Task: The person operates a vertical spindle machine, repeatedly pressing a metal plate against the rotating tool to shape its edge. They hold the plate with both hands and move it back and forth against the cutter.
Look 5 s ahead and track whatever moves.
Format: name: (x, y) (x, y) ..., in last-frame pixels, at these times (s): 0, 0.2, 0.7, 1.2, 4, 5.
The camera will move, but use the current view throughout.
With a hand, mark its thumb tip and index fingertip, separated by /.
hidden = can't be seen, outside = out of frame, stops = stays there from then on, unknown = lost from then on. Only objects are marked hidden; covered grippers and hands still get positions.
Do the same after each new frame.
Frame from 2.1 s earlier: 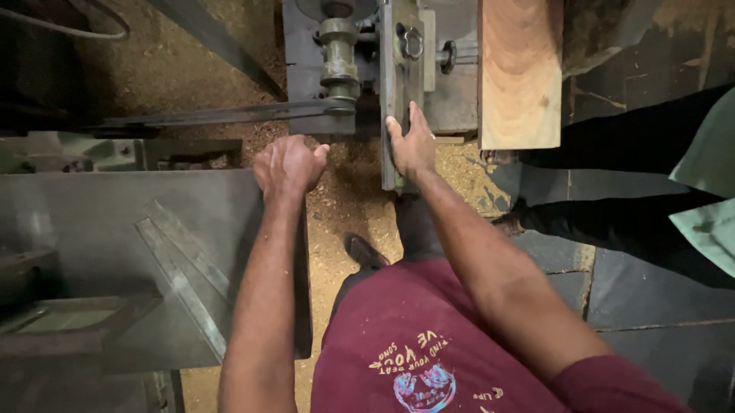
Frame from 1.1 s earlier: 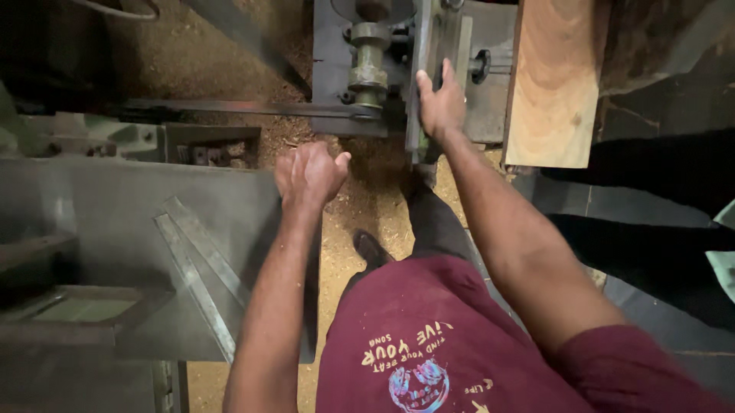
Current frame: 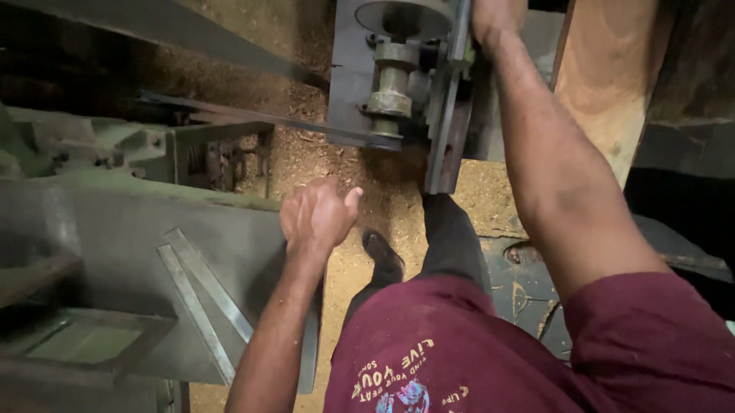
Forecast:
sliding metal carriage with clamped blade: hidden hidden hidden outside (460, 14) (460, 23)

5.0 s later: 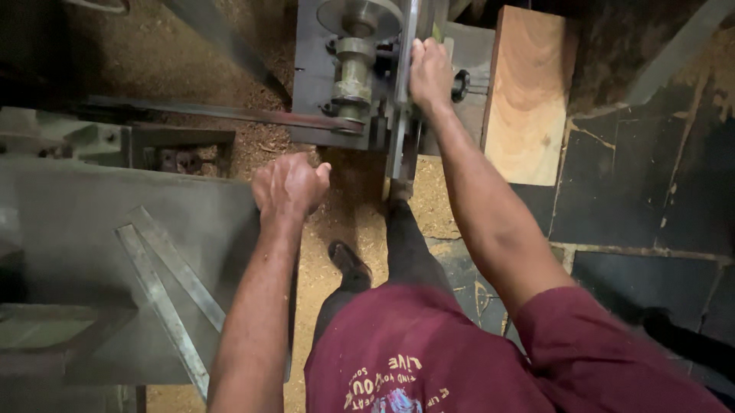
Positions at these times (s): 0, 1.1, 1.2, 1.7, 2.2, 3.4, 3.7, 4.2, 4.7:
sliding metal carriage with clamped blade: (420, 23) (410, 90) (408, 95) (406, 116) (414, 110) stops
left hand: (325, 166)/(305, 171) (310, 163)/(305, 168) (336, 183)/(335, 176) outside (457, 320)/(445, 311) (329, 188)/(308, 187) (329, 186)/(306, 186) (326, 187)/(308, 181) (322, 191)/(303, 192)
right hand: (417, 41)/(421, 53) (394, 141)/(400, 145) (391, 145)/(398, 151) (388, 160)/(395, 168) (400, 150)/(421, 134) (399, 144)/(421, 128) stops

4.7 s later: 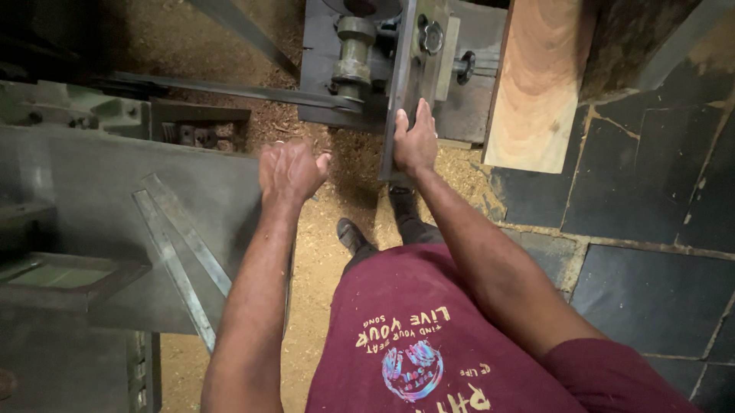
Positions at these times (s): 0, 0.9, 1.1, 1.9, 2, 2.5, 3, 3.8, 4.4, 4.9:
sliding metal carriage with clamped blade: (418, 76) (416, 70) (417, 68) (415, 63) (416, 63) (417, 55) (420, 47) (426, 30) outside outside
left hand: (325, 157)/(307, 158) (323, 164)/(311, 161) (322, 166)/(309, 161) (319, 176)/(304, 176) (320, 176)/(304, 177) (319, 180)/(303, 179) (321, 185)/(305, 188) (321, 189)/(305, 190) (321, 184)/(304, 185) (321, 182)/(305, 184)
right hand: (401, 113)/(425, 99) (401, 109)/(425, 95) (400, 109)/(425, 95) (399, 104)/(424, 91) (399, 102)/(425, 89) (399, 97)/(425, 83) (400, 89)/(426, 74) (407, 69)/(434, 55) (409, 39)/(435, 26) (411, 13)/(437, 0)

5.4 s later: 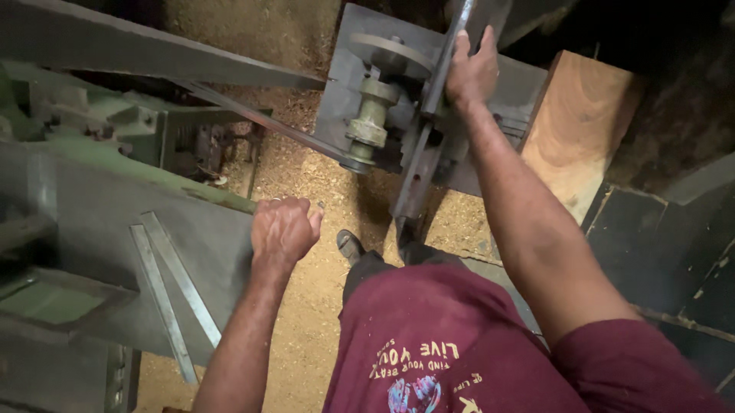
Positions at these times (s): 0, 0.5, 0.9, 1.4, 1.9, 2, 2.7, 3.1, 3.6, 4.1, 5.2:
sliding metal carriage with clamped blade: (479, 16) outside outside outside outside outside outside outside outside outside outside
black adjustment handwheel: hidden hidden hidden hidden (493, 127) (493, 127) (491, 113) (489, 100) stops
left hand: (321, 213)/(304, 211) (324, 208)/(308, 204) (342, 96)/(334, 96) (346, 76)/(341, 84) (359, 90)/(351, 94) (363, 100)/(352, 105) (368, 107)/(356, 107) (367, 92)/(357, 99) (365, 89)/(353, 100) stops
right hand: (462, 33)/(492, 27) (472, 18)/(501, 14) (481, 13)/(508, 10) outside (500, 86)/(493, 99) (494, 99)/(486, 113) outside outside outside outside/(476, 13) (467, 27)/(463, 45)

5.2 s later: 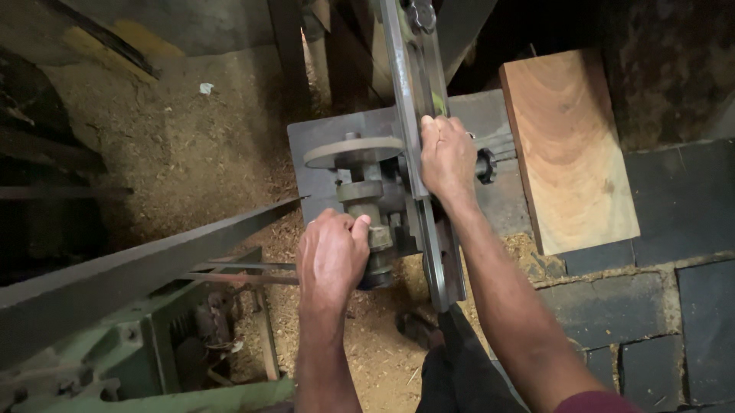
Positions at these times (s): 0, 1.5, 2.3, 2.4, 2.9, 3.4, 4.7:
sliding metal carriage with clamped blade: (421, 83) (439, 155) (438, 197) (438, 204) (447, 243) (451, 255) (443, 232)
right hand: (428, 119)/(429, 132) (438, 196)/(440, 206) (442, 248)/(444, 258) (443, 257)/(446, 266) (447, 297)/(451, 305) (450, 308)/(456, 317) (444, 300)/(461, 258)

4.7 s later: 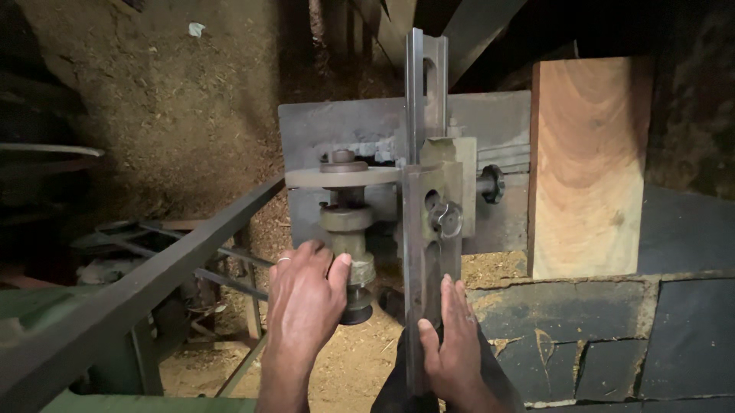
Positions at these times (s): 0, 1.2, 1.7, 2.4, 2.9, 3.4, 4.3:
sliding metal carriage with clamped blade: (433, 264) (431, 255) (430, 253) (431, 242) (436, 237) (404, 243) (418, 237)
left hand: (345, 257)/(330, 258) (341, 259)/(327, 260) (342, 260)/(327, 264) (342, 258)/(328, 261) (344, 259)/(330, 260) (295, 265)/(300, 237) (333, 269)/(320, 273)
right hand: (426, 323)/(451, 281) (423, 315)/(448, 273) (421, 308)/(447, 268) (423, 300)/(448, 259) (426, 297)/(451, 255) (399, 311)/(433, 264) (407, 293)/(433, 256)

